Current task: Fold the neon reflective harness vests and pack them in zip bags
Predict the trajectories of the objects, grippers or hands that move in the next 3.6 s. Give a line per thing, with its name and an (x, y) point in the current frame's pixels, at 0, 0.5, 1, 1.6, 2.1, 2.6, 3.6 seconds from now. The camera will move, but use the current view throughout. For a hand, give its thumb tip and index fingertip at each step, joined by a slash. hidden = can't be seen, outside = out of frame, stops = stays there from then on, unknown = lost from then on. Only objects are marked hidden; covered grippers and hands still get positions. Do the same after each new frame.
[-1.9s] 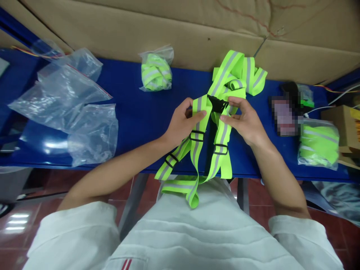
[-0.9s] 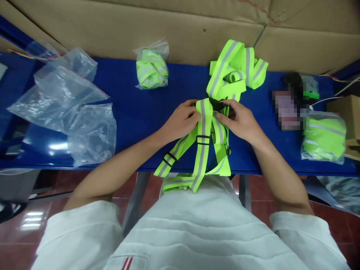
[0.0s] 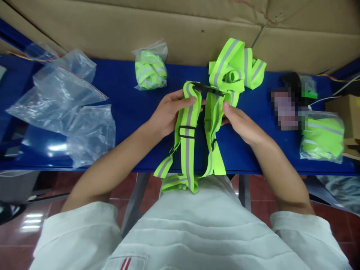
neon reflective harness vest: (200, 133) (202, 129) (198, 135) (205, 134) (203, 135) (202, 137) (210, 139)
left hand: (200, 99)/(200, 97) (209, 110)/(205, 97) (205, 107)/(198, 98) (216, 119)/(216, 117) (213, 115)/(213, 116) (215, 124)/(218, 122) (218, 142)/(219, 140)
right hand: (222, 102)/(213, 115) (223, 105)/(212, 108) (211, 110)/(207, 106) (216, 104)/(211, 100) (214, 108)/(211, 104) (223, 101)/(227, 115) (228, 103)/(226, 109)

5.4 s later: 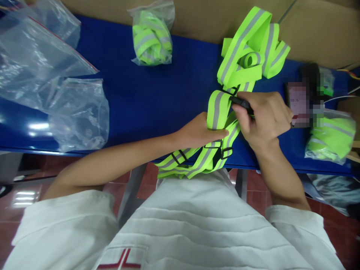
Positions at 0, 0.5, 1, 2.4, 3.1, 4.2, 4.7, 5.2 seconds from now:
neon reflective harness vest: (217, 135) (219, 136) (224, 133) (232, 127) (231, 128) (234, 142) (224, 136) (227, 140)
left hand: (230, 133)/(230, 125) (232, 139)/(231, 138) (230, 148)/(231, 136) (239, 138)/(236, 143) (235, 154)/(245, 150) (225, 165)/(231, 178) (218, 163)/(225, 167) (231, 165)/(232, 168)
right hand: (230, 111)/(232, 96) (237, 89)/(234, 106) (238, 85)/(234, 105) (270, 71)/(264, 88) (257, 77)/(250, 88) (223, 119)/(218, 122) (225, 130)/(220, 134) (234, 103)/(220, 111)

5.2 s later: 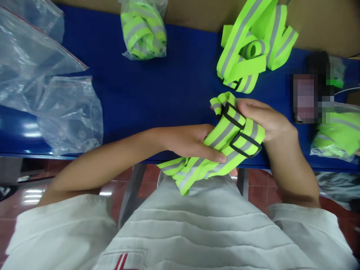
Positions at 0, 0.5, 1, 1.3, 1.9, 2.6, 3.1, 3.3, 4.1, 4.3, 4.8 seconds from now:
neon reflective harness vest: (228, 141) (206, 143) (217, 128) (235, 117) (244, 109) (244, 112) (229, 119) (227, 119) (226, 116) (224, 119) (217, 122)
left hand: (233, 169)/(233, 171) (225, 153)/(232, 152) (235, 138)/(231, 121) (236, 136)/(234, 130) (219, 139)/(233, 131) (232, 121)/(230, 122) (238, 100)/(232, 93) (244, 134)/(238, 124) (224, 139)/(224, 136) (227, 138)/(229, 140) (230, 138)/(229, 133)
right hand: (235, 100)/(220, 108) (221, 132)/(205, 119) (220, 110)/(226, 90) (245, 87)/(253, 77) (274, 68)/(280, 60) (281, 62)/(281, 54) (242, 85)/(250, 76) (236, 92)/(247, 74) (250, 74)/(227, 88) (240, 81)/(228, 88) (213, 119)/(212, 95)

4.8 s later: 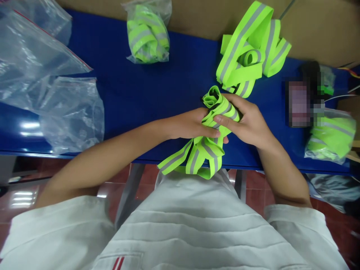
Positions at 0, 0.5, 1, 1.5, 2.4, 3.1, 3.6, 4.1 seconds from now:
neon reflective harness vest: (217, 124) (219, 121) (224, 116) (230, 113) (231, 112) (214, 118) (230, 110) (223, 120)
left hand: (228, 139)/(227, 135) (221, 146)/(229, 135) (230, 144)/(235, 133) (230, 145)/(231, 140) (224, 145)/(211, 141) (227, 143)/(226, 130) (228, 138)/(229, 139) (227, 141)/(227, 149)
right hand: (213, 121)/(212, 98) (219, 108)/(224, 110) (233, 96)/(234, 101) (243, 89)/(241, 103) (255, 85)/(248, 101) (206, 133)/(213, 90) (241, 92)/(240, 84) (232, 93)/(219, 100)

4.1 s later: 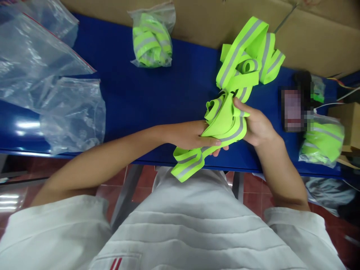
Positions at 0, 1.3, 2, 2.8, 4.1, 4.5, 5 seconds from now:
neon reflective harness vest: (222, 124) (212, 125) (211, 128) (213, 129) (221, 121) (221, 117) (217, 119)
left hand: (226, 143)/(225, 151) (220, 145)/(218, 151) (226, 141)/(231, 146) (226, 150)/(230, 143) (219, 146)/(214, 145) (224, 135)/(222, 137) (221, 137)/(220, 137)
right hand: (230, 99)/(218, 105) (207, 135)/(208, 104) (212, 123)/(212, 123) (214, 119)/(213, 114) (228, 105)/(217, 108) (245, 100)/(226, 94) (211, 118)/(213, 100)

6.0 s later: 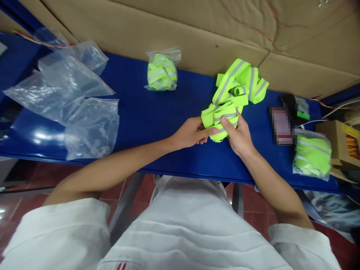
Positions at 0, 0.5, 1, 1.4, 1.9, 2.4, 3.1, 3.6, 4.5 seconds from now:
neon reflective harness vest: (221, 120) (220, 123) (219, 125) (211, 129) (210, 133) (213, 130) (221, 134) (219, 140) (211, 140)
clear zip bag: (93, 128) (93, 128) (93, 128) (110, 125) (144, 134) (167, 127) (181, 128) (185, 134) (182, 135)
left hand: (224, 131)/(212, 133) (223, 127)/(207, 132) (187, 107)/(176, 113) (137, 128)/(131, 110) (162, 139)/(156, 108) (186, 139)/(189, 111) (200, 143)/(205, 111) (202, 155)/(210, 124) (205, 156)/(213, 120)
right hand: (221, 119)/(220, 113) (222, 120)/(217, 112) (217, 121)/(219, 109) (210, 126)/(217, 104) (209, 134)/(204, 114) (214, 127)/(207, 124) (216, 127)/(217, 121) (213, 133)/(213, 126) (208, 135)/(211, 124)

